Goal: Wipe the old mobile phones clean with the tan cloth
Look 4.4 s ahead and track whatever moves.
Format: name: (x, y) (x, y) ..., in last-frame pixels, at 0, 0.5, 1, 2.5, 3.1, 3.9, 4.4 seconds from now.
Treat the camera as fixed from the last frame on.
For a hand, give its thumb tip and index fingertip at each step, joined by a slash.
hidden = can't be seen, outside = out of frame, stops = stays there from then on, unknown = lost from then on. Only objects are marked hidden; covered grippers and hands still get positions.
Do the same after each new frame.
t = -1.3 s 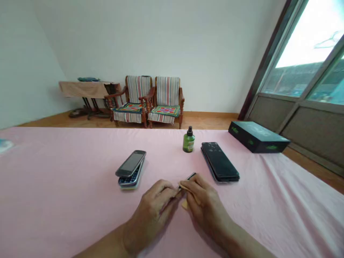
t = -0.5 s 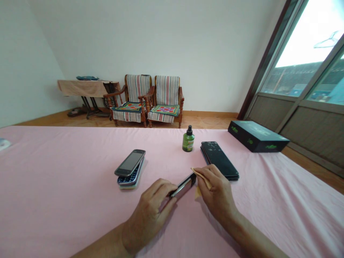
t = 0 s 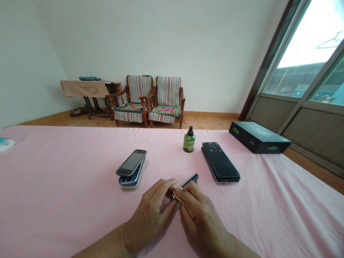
tan cloth: (182, 201) (186, 194) (190, 193) (197, 184) (199, 185) (197, 192) (195, 190)
left hand: (175, 198)/(180, 182) (175, 199)/(182, 190) (175, 200)/(181, 187) (172, 198)/(179, 194) (173, 198)/(179, 193) (170, 195)/(177, 191) (169, 193)/(177, 190)
right hand: (183, 203)/(170, 197) (190, 194)/(176, 186) (190, 193)/(178, 189) (198, 177)/(189, 172) (198, 174)/(192, 175) (199, 182)/(196, 190) (199, 181)/(195, 188)

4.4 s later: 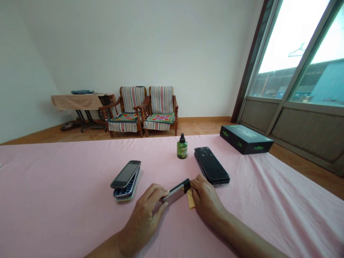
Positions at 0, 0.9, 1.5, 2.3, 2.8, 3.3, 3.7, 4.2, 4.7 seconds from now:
left hand: (165, 201)/(172, 197) (165, 201)/(171, 197) (165, 202)/(171, 198) (165, 206)/(171, 201) (164, 209)/(170, 203) (163, 203)/(167, 197) stops
right hand: (194, 186)/(190, 194) (194, 187)/(192, 196) (195, 187)/(192, 195) (195, 190)/(192, 198) (195, 191)/(191, 198) (193, 191)/(190, 197) (193, 193)/(192, 202) (191, 188)/(191, 199) (192, 188)/(190, 196)

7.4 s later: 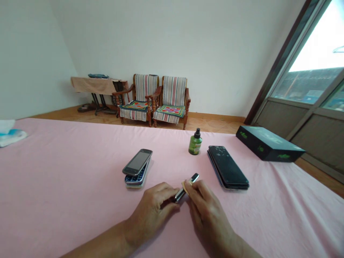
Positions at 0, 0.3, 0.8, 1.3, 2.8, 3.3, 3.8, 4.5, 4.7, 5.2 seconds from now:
tan cloth: (185, 188) (176, 199) (190, 184) (184, 191) (186, 189) (193, 194) (199, 200) (188, 193) (190, 193) (194, 193)
left hand: (181, 206)/(184, 205) (180, 201)/(184, 202) (181, 205)/(187, 200) (182, 203)/(182, 203) (180, 205)/(181, 205) (176, 197)/(180, 190) (175, 193)/(180, 187) (179, 194)/(182, 189) (180, 196)/(182, 191) (178, 196)/(180, 189)
right hand: (192, 198)/(181, 184) (183, 206)/(170, 194) (195, 191)/(185, 180) (191, 197)/(179, 185) (190, 196)/(179, 185) (194, 191)/(184, 181) (200, 200)/(190, 187) (194, 205)/(184, 196) (188, 208)/(177, 204) (201, 203)/(190, 191)

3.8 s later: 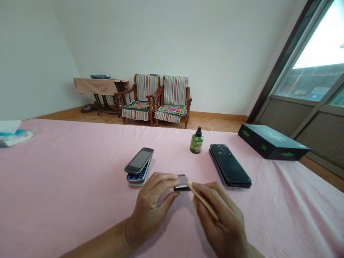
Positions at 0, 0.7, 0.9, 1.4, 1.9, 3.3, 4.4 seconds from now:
silver and black keypad phone: (182, 183) (182, 182) (183, 184) (182, 185) (184, 185) (183, 187) (188, 197)
tan cloth: (200, 198) (189, 191) (191, 191) (195, 191) (184, 195) (187, 196) (187, 184)
left hand: (176, 190)/(181, 185) (180, 192)/(183, 187) (181, 193)/(183, 188) (179, 193)/(181, 187) (181, 196)/(184, 191) (183, 200)/(186, 195) (185, 218)/(188, 219)
right hand: (201, 198)/(191, 184) (195, 203)/(185, 193) (189, 205)/(179, 202) (203, 201)/(191, 189) (192, 209)/(180, 197) (196, 206)/(184, 203) (192, 188)/(183, 189)

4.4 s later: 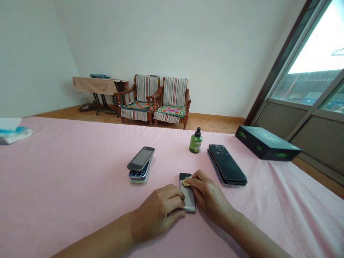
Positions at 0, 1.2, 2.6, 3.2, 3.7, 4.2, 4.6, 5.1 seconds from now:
tan cloth: (187, 182) (186, 181) (184, 205) (188, 187) (186, 179) (195, 203) (188, 177) (179, 177)
left hand: (185, 213)/(188, 214) (187, 213)/(188, 214) (185, 218)/(187, 193) (186, 220)/(187, 191) (185, 219)/(188, 192) (185, 216)/(189, 194) stops
right hand: (191, 186)/(182, 187) (192, 185)/(184, 188) (195, 205)/(189, 217) (197, 192)/(189, 199) (192, 182)/(183, 185) (198, 205)/(189, 213) (194, 181)/(186, 184) (184, 181)/(175, 185)

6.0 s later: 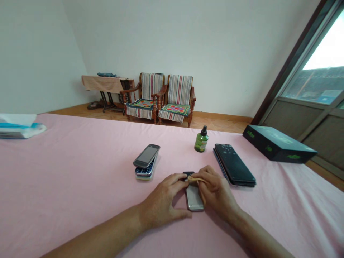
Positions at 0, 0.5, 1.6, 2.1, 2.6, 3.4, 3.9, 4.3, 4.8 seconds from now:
silver and black keypad phone: (194, 192) (194, 192) (191, 189) (193, 193) (192, 188) (191, 190) (190, 189) (191, 188) (211, 166)
tan cloth: (195, 180) (195, 184) (193, 197) (186, 173) (202, 193) (208, 191) (209, 195) (212, 198) (216, 194)
left hand: (191, 221)/(195, 185) (190, 218)/(193, 182) (190, 215)/(191, 198) (191, 213)/(193, 197) (190, 209)/(195, 194) (190, 210)/(192, 189) (186, 212)/(188, 170) (190, 212)/(197, 163) (215, 183)/(213, 151)
right hand: (200, 182)/(189, 183) (203, 189)/(192, 193) (201, 196)/(190, 202) (192, 177)/(181, 175) (204, 197)/(194, 200) (202, 181)/(195, 182) (209, 193)/(202, 196) (213, 192)/(205, 192) (217, 192)/(208, 192)

